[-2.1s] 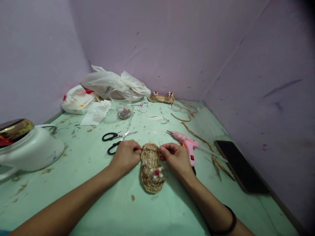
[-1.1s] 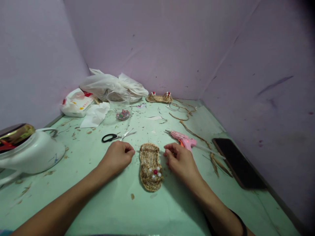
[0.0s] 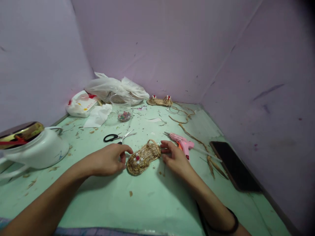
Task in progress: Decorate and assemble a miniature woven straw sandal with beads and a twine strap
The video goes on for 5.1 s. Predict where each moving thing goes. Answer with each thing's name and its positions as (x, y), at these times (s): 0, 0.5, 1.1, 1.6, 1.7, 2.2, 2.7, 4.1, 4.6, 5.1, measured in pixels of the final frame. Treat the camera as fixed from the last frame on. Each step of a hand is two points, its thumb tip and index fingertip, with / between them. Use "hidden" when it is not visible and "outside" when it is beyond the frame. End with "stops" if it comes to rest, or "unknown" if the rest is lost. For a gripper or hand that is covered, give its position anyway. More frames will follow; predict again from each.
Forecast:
woven straw sandal with beads: (144, 158) (139, 148) (140, 145) (141, 142) (141, 143) (141, 142) (140, 142) (150, 156) stops
left hand: (125, 165)/(134, 156) (122, 140)/(124, 127) (126, 147)/(130, 135) (130, 154)/(132, 158) (130, 153)/(133, 157) (125, 153)/(128, 156) (128, 151)/(134, 151) (121, 135)/(121, 137) (110, 149)/(120, 141) (129, 142)/(128, 139)
right hand: (164, 157)/(159, 144) (165, 159)/(161, 150) (156, 155)/(154, 145) (156, 151)/(153, 152) (155, 151)/(152, 152) (154, 152)/(153, 146) (153, 152)/(149, 147) (153, 148)/(151, 150) (155, 148)/(152, 148) (153, 150)/(150, 149)

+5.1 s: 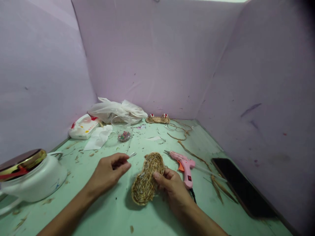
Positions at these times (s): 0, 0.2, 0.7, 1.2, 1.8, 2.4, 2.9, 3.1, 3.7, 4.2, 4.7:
woven straw sandal with beads: (149, 178) (145, 182) (132, 176) (133, 178) (141, 185) (137, 180) (139, 184) (139, 184) (133, 177) (132, 176) (130, 176)
pink hot glue gun: (185, 163) (185, 163) (184, 163) (181, 161) (181, 159) (181, 159) (181, 159) (181, 159) (180, 161) (177, 155) (168, 167)
left hand: (129, 165)/(129, 162) (139, 175)/(139, 173) (133, 170)/(129, 170) (133, 167)/(130, 167) (141, 174)/(137, 173) (137, 168)/(133, 167) (139, 174)/(135, 172) (140, 175)/(135, 173) (134, 167)/(129, 167) (133, 166)/(129, 167) (133, 168)/(129, 170)
right hand: (153, 174)/(150, 172) (149, 180)/(144, 178) (180, 170)/(191, 182) (180, 161)/(180, 162) (164, 174)/(161, 177) (170, 166)/(169, 178) (174, 164)/(178, 177) (182, 159)/(180, 172) (183, 172)/(188, 179) (172, 166)/(167, 160) (163, 182)/(160, 181)

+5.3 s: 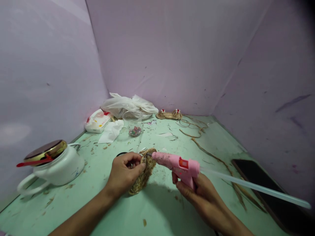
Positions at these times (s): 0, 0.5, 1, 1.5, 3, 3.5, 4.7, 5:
woven straw sandal with beads: (143, 172) (143, 172) (143, 172) (145, 172) (154, 175) (157, 175) (152, 162) (158, 165)
pink hot glue gun: (181, 167) (182, 166) (182, 167) (200, 148) (197, 158) stops
left hand: (145, 164)/(143, 166) (146, 164)/(143, 166) (145, 165)/(143, 166) (146, 165)/(143, 167) (152, 168)/(154, 164) (154, 169)/(159, 167) (146, 160)/(148, 159) (143, 168)/(155, 173)
right hand: (176, 180)/(175, 183) (175, 180)/(171, 184) (176, 181)/(171, 182) (194, 157)/(190, 158) (165, 169)/(164, 159) (166, 171)/(165, 168) (168, 157)/(165, 172) (166, 178)/(163, 174)

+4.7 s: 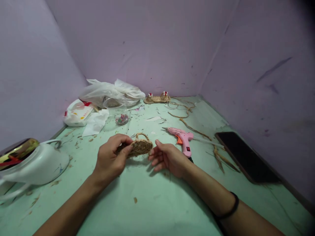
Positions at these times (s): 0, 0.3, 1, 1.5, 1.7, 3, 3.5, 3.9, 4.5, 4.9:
woven straw sandal with beads: (137, 147) (144, 149) (146, 153) (145, 154) (145, 154) (145, 154) (145, 143) (145, 154) (140, 154) (141, 157)
left hand: (130, 146)/(132, 145) (127, 154)/(139, 157) (142, 163)/(144, 160) (136, 159)/(139, 155) (132, 138)/(132, 141) (141, 146)/(142, 138) (137, 142)/(134, 131) (133, 139)/(136, 140) (135, 141)/(135, 142) (136, 142)/(135, 144)
right hand: (154, 140)/(151, 154) (153, 159)/(151, 156) (154, 163)/(155, 161) (159, 161)/(157, 153) (157, 139)/(155, 140) (149, 146)/(148, 136) (148, 143)/(146, 132) (147, 153)/(138, 143) (146, 153)/(140, 138) (158, 150)/(138, 138)

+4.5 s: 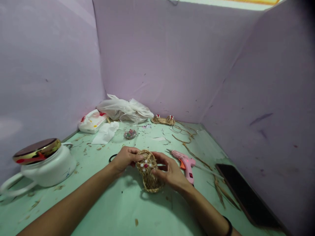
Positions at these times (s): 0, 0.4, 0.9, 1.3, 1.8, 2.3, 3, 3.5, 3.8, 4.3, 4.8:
woven straw sandal with beads: (149, 171) (150, 174) (142, 158) (147, 156) (147, 154) (146, 153) (145, 166) (151, 166) (151, 160) stops
left hand: (146, 157)/(145, 158) (147, 159)/(145, 160) (134, 147)/(135, 146) (136, 148)/(137, 147) (136, 147)/(137, 145) (134, 146)/(135, 146) (141, 150)/(140, 150) (139, 156)/(143, 152) (146, 161)/(143, 163) (146, 157)/(141, 159) (148, 163)/(146, 164)
right hand: (155, 171)/(150, 155) (165, 171)/(150, 155) (157, 160)/(155, 149) (148, 171)/(159, 145) (152, 169)/(159, 145) (150, 169)/(161, 143) (155, 165)/(153, 157) (154, 163)/(155, 160) (157, 159)/(156, 156) (161, 154)/(159, 150) (141, 181)/(147, 155)

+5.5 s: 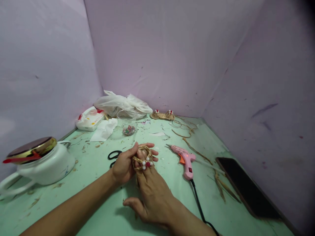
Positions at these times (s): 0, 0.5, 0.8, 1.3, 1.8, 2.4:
woven straw sandal with beads: (143, 161) (144, 163) (144, 163) (144, 163) (139, 162) (162, 145)
left hand: (139, 142)/(152, 145) (140, 144)/(153, 150) (141, 145)/(153, 150) (141, 145)/(153, 150) (133, 139)/(143, 141) (136, 145)/(140, 147)
right hand: (124, 204)/(135, 157) (121, 203)/(135, 158) (120, 207)/(134, 157) (120, 211)/(134, 157) (154, 158)/(152, 154) (166, 147)/(166, 148)

